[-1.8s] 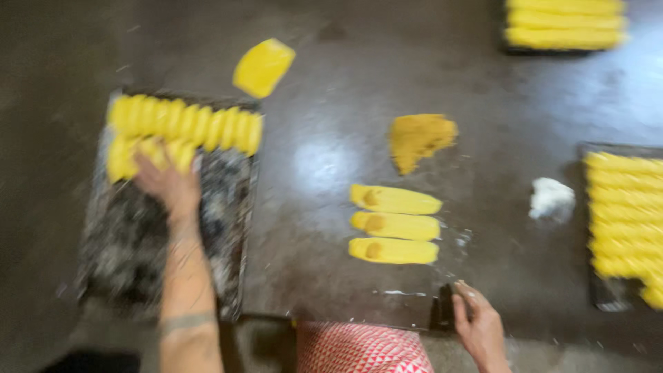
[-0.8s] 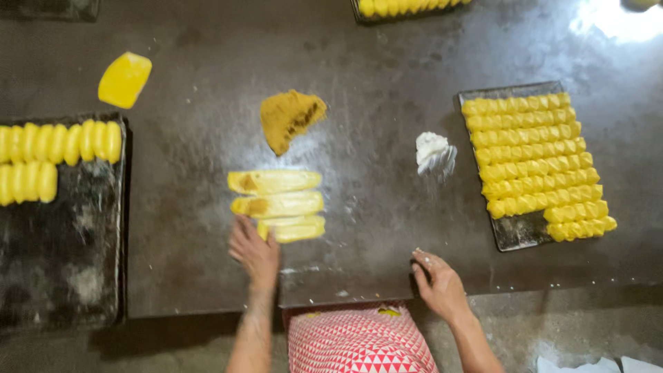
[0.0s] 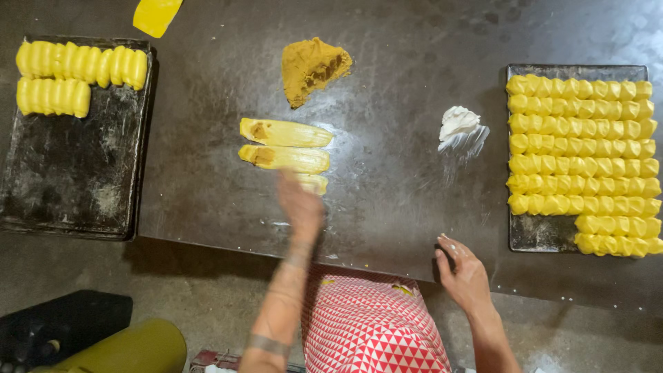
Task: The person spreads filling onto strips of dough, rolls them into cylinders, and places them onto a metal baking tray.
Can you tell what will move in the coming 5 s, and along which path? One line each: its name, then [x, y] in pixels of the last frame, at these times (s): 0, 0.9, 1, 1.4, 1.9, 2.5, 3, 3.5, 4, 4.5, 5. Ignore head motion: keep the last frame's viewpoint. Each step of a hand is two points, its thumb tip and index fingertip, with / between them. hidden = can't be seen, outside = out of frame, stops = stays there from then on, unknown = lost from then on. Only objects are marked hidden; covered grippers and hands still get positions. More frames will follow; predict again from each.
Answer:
yellow dough piece with filling: [309, 185] [307, 174] [312, 177] [332, 185] [130, 125] [93, 86] [87, 92] stops
yellow dough piece with filling: [285, 159] [285, 159] [285, 159] [285, 159] [285, 159] [285, 159] [285, 159] [289, 156] [289, 162] [303, 163] [318, 158]
left hand: [319, 182]/[288, 167] [317, 173]/[287, 158] [349, 186]/[320, 166] [337, 191]/[322, 172] [149, 137]/[141, 124] [117, 98]/[102, 76] [114, 105]/[85, 80] [281, 156]/[250, 137] [276, 151]/[239, 140] [289, 150]/[257, 139] [314, 148]/[285, 134]
right hand: [440, 252]/[441, 239] [441, 249]/[442, 237] [437, 246]/[438, 234] [402, 231]/[403, 219] [317, 205]/[321, 195] [289, 199]/[297, 188] [300, 205]/[307, 193] [361, 224]/[367, 213] [441, 241]/[443, 230] [454, 245]/[456, 234] [458, 245]/[460, 234]

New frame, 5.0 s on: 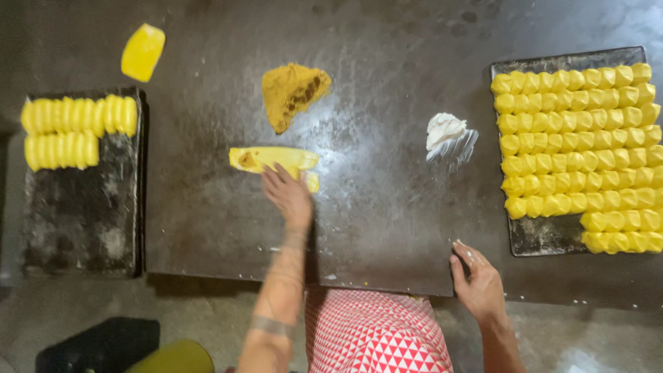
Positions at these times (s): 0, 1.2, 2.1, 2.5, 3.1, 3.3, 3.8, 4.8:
yellow dough piece with filling: [306, 182] [98, 154] [86, 145] stops
yellow dough piece with filling: [273, 159] [273, 159] [269, 151] [264, 162] [270, 153] [302, 149] [309, 158] outside
left hand: [303, 170]/[273, 161] [116, 156]/[85, 151] [257, 149]/[226, 135] [241, 153]/[211, 142] [258, 149]/[231, 138] [312, 149]/[283, 130] [360, 171]/[327, 149] [30, 166]/outside
right hand: [454, 258]/[455, 245] [318, 237]/[324, 224] [343, 244]/[350, 232] [410, 246]/[415, 233] [441, 249]/[444, 235] [438, 249]/[441, 237] [441, 251]/[445, 239] [313, 230]/[320, 217]

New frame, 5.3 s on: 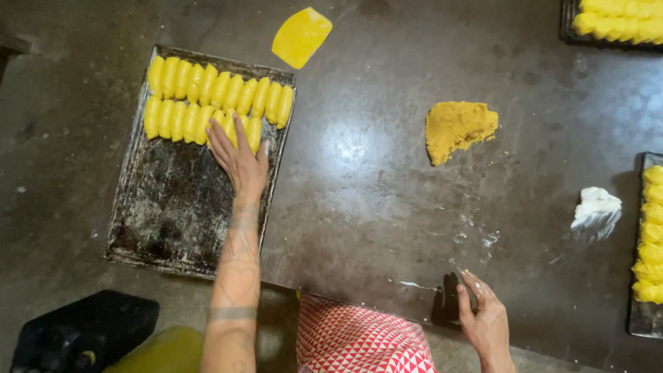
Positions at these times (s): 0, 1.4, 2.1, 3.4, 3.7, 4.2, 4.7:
plain yellow dough piece: hidden hidden [595, 302] [441, 210] [442, 209] [439, 214] [434, 215]
left hand: [266, 144]/[233, 117] outside [620, 309]/[636, 305] [451, 205]/[448, 201] [441, 204]/[438, 201] [428, 210]/[426, 204] [419, 205]/[420, 201]
right hand: [461, 286]/[465, 274] outside outside [460, 252]/[487, 215] [427, 229]/[463, 195] [422, 233]/[466, 201] [424, 229]/[473, 194]

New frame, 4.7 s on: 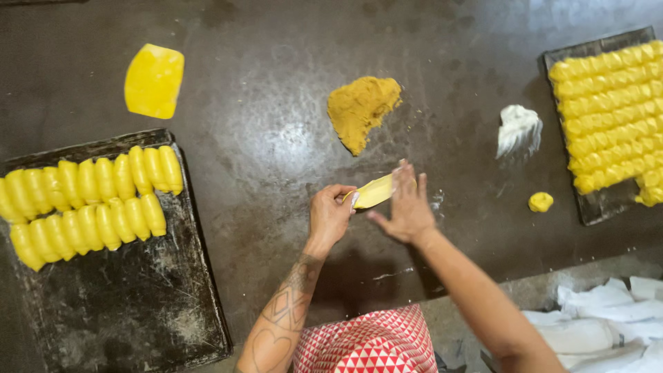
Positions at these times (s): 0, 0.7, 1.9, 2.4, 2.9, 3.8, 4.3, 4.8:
plain yellow dough piece: [373, 192] [368, 184] [355, 173] stops
plain yellow dough piece: [540, 202] [540, 202] [489, 214] [377, 244] [394, 196] [372, 209] [365, 201] [378, 198]
left hand: [354, 192]/[354, 188] [317, 190]/[317, 183] [501, 213]/[495, 207] [381, 247]/[373, 235] [392, 197]/[389, 192] [347, 214]/[345, 207] [319, 203]/[316, 197] [318, 194]/[315, 192]
right hand: [367, 211]/[397, 163] [405, 203]/[423, 167] [521, 236]/[545, 214] [478, 151]/[509, 127] [389, 229]/[406, 183] [371, 233]/[397, 185] [358, 232]/[383, 190] [617, 209]/[652, 188]

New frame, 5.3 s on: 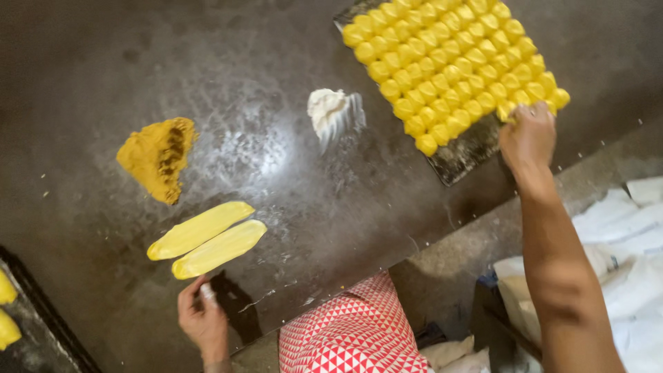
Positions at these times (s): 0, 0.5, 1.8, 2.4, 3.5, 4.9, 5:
plain yellow dough piece: [509, 112] [343, 202] [257, 267] [256, 272] [240, 273] [228, 271] [228, 271]
plain yellow dough piece: hidden [362, 201] [393, 191] [393, 191] [393, 191] [264, 304] [272, 291]
left hand: [206, 285]/[203, 278] [322, 216]/[307, 194] [263, 256]/[266, 252] [249, 278]/[253, 269] [202, 290]/[200, 283] [263, 308]/[257, 299] [273, 293]/[269, 285]
right hand: [513, 121]/[513, 116] [366, 204]/[358, 191] [261, 297]/[257, 253] [267, 291]/[272, 240] [278, 280]/[289, 235] [307, 160]/[332, 119] [311, 184]/[327, 145]

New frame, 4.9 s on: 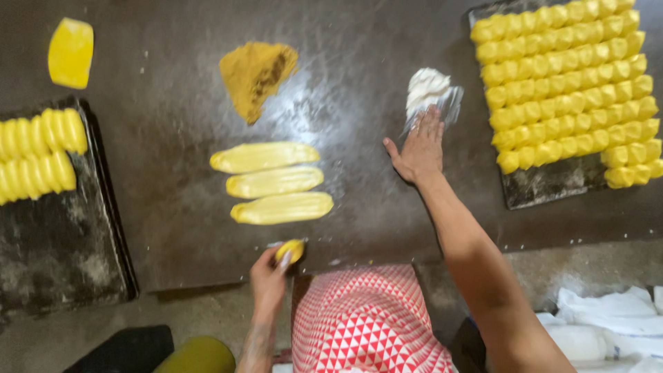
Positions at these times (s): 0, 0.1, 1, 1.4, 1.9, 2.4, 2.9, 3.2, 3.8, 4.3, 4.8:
plain yellow dough piece: [291, 251] [303, 243] [298, 237] [286, 235] [279, 234] [284, 236] stops
plain yellow dough piece: hidden hidden hidden hidden hidden hidden [625, 178] [464, 196] [298, 265] [324, 256] [323, 254]
left hand: [289, 254]/[285, 245] [303, 244]/[301, 237] [289, 238]/[289, 231] [265, 239]/[266, 232] [239, 237]/[236, 226] [231, 241]/[227, 224] [282, 232]/[281, 218] [391, 232]/[386, 207] [301, 266]/[296, 254] [323, 256]/[326, 249] [319, 257]/[320, 247]
right hand: [385, 139]/[424, 111] [379, 163]/[409, 134] [298, 261]/[317, 218] [278, 262]/[304, 216] [244, 276]/[259, 229] [430, 231]/[443, 214] [613, 181]/[636, 167] [462, 207]/[464, 199] [385, 128]/[423, 100] [352, 271]/[361, 230] [313, 283]/[331, 241]

